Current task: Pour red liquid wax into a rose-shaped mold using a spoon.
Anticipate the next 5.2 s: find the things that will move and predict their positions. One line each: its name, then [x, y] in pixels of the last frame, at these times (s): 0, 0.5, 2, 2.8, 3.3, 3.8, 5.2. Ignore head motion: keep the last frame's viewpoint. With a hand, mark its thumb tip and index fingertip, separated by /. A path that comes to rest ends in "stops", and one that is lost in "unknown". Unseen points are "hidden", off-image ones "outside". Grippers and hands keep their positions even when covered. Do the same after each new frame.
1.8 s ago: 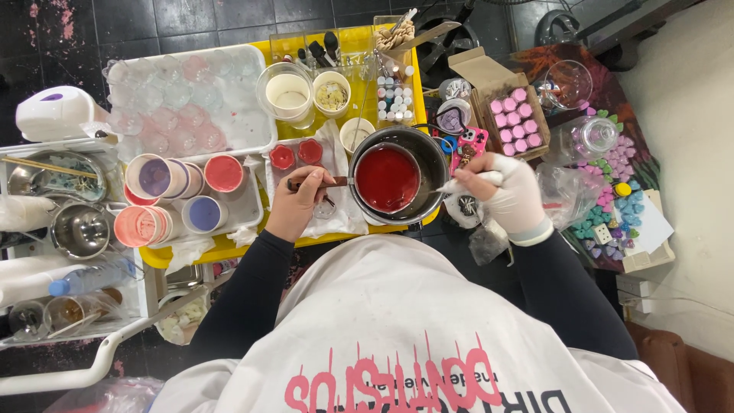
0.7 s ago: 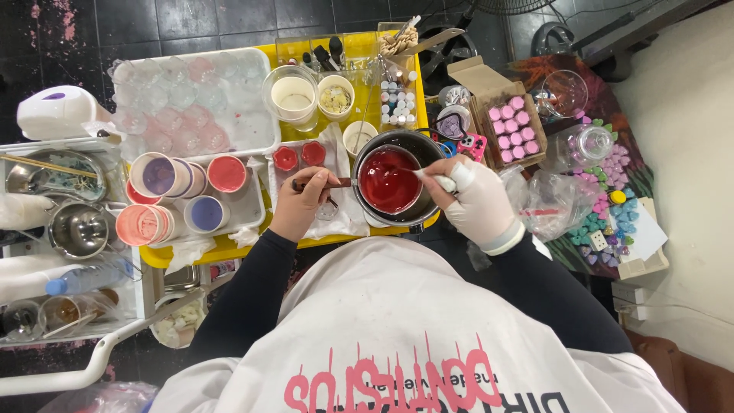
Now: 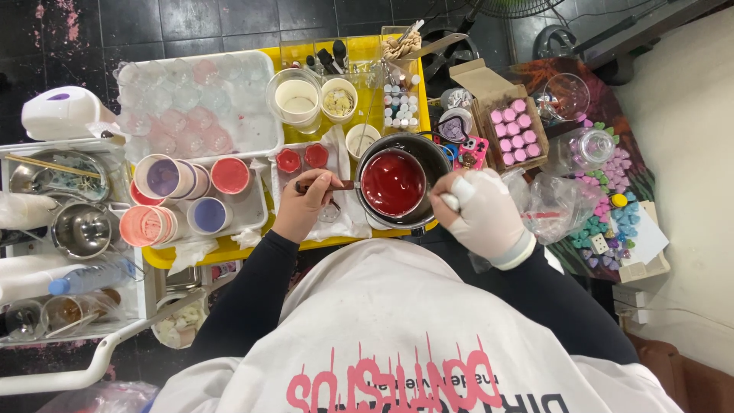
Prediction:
metal spoon with white handle: [438, 194] [432, 185] [432, 201] [440, 184] [431, 182] [454, 179] [454, 194]
right hand: [433, 200]/[437, 196] [430, 191]/[435, 187] [452, 220]/[428, 201] [468, 189]/[461, 184] [457, 171]/[449, 175] [481, 173]/[476, 173] [474, 188]/[476, 192]

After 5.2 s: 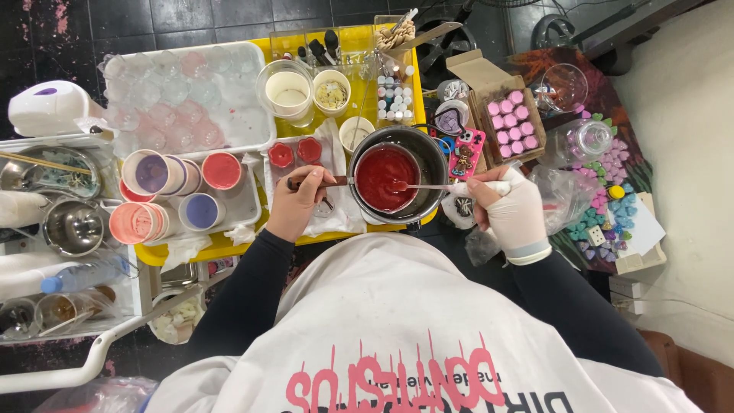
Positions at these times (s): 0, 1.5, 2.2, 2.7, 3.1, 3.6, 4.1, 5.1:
metal spoon with white handle: [452, 188] [442, 178] [428, 175] [429, 178] [422, 192] [420, 190] [425, 175] [424, 173]
right hand: [472, 182]/[474, 186] [464, 170]/[461, 176] [441, 185]/[434, 180] [445, 184]/[437, 180] [436, 184]/[431, 186] [437, 182]/[433, 184] [443, 173]/[437, 171] [446, 174]/[440, 167]

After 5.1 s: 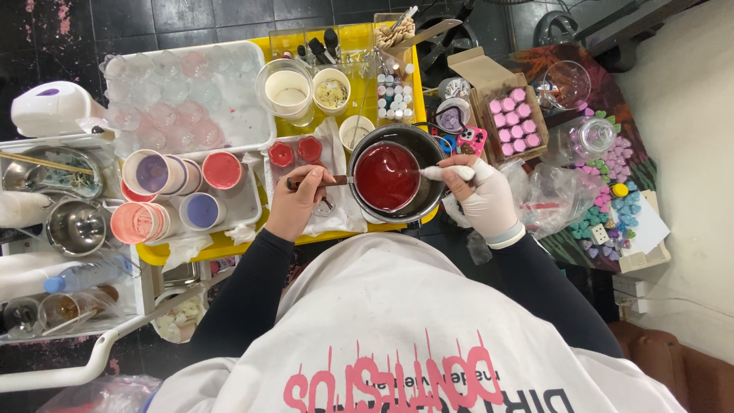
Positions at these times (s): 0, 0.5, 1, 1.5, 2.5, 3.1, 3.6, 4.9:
small saucepan with wooden handle: [385, 176] [386, 176] [387, 177] [386, 177] [384, 178] [388, 176] [391, 175] [401, 164]
metal spoon with white handle: [427, 172] [433, 192] [424, 173] [401, 173] [426, 213] [436, 184] [420, 183] [439, 195]
left hand: [319, 170]/[329, 182] [320, 170]/[330, 182] [321, 172]/[333, 184] [321, 171]/[333, 184] [318, 174]/[331, 182] [317, 175]/[323, 175] [321, 178]/[319, 168] [356, 97]/[361, 107]
right hand: [449, 173]/[443, 166] [444, 198]/[446, 193] [424, 184]/[427, 177] [404, 191]/[406, 178] [440, 226]/[438, 217] [448, 195]/[449, 187] [428, 194]/[429, 187] [450, 206]/[453, 199]

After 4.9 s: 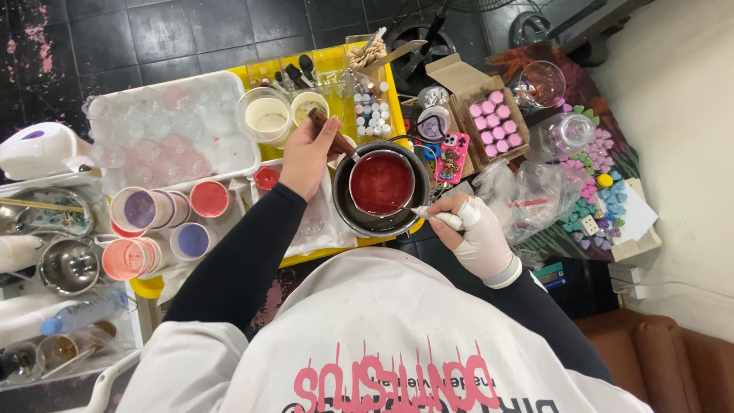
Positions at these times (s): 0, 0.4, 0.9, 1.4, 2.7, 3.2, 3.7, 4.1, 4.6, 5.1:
metal spoon with white handle: [421, 211] [417, 213] [406, 216] [408, 215] [409, 214] [378, 206] [397, 216] [406, 189] [398, 184] [395, 203]
left hand: [332, 120]/[339, 128] [361, 99]/[368, 108] [360, 103]/[367, 111] [341, 109]/[344, 120] [338, 115]/[341, 113] [307, 158]/[296, 143] [295, 227]/[295, 219] [308, 228]/[310, 220] [311, 225]/[313, 217] [326, 239]/[318, 215]
right hand: [433, 221]/[435, 214] [429, 225]/[429, 215] [420, 227]/[420, 218] [421, 225]/[422, 215] [420, 223]/[423, 214] [384, 225]/[381, 213] [401, 227]/[401, 220] [411, 200]/[411, 194] [402, 201]/[402, 192] [398, 218]/[399, 209]

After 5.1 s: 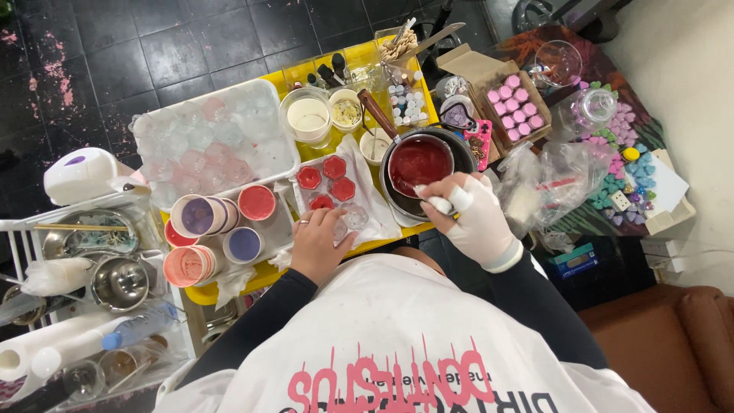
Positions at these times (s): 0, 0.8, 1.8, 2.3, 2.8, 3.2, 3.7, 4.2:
metal spoon with white handle: [422, 192] [420, 191] [432, 187] [434, 184] [422, 186] [413, 200] [426, 204] [439, 187]
small rose mold with red wax: [321, 204] [321, 204] [295, 215] [294, 219] [306, 225] [308, 221] [291, 217] [296, 213]
left hand: [353, 235]/[343, 212] [351, 234]/[339, 207] [319, 222]/[296, 202] [321, 220]/[298, 199] [333, 229]/[314, 208] [331, 226]/[312, 208] [307, 226]/[289, 208] [316, 222]/[280, 196]
right hand: [426, 207]/[426, 197] [426, 206]/[425, 196] [442, 199]/[444, 189] [447, 192]/[449, 183] [434, 196]/[435, 190] [425, 211]/[424, 203] [438, 211]/[436, 204] [446, 200]/[444, 192]

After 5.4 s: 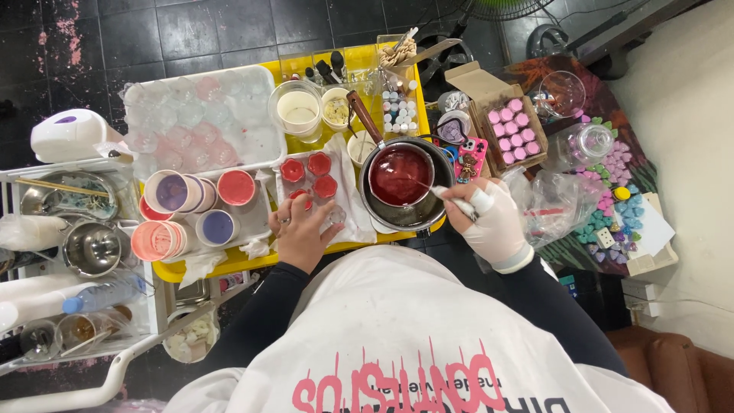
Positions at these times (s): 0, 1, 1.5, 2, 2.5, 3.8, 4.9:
metal spoon with white handle: [440, 192] [434, 195] [417, 194] [423, 206] [436, 203] [445, 184] [453, 164]
right hand: [448, 204]/[447, 196] [445, 207]/[444, 199] [426, 209]/[422, 199] [432, 221]/[433, 212] [445, 214]/[446, 207] [460, 182]/[458, 181] [475, 156]/[469, 152]

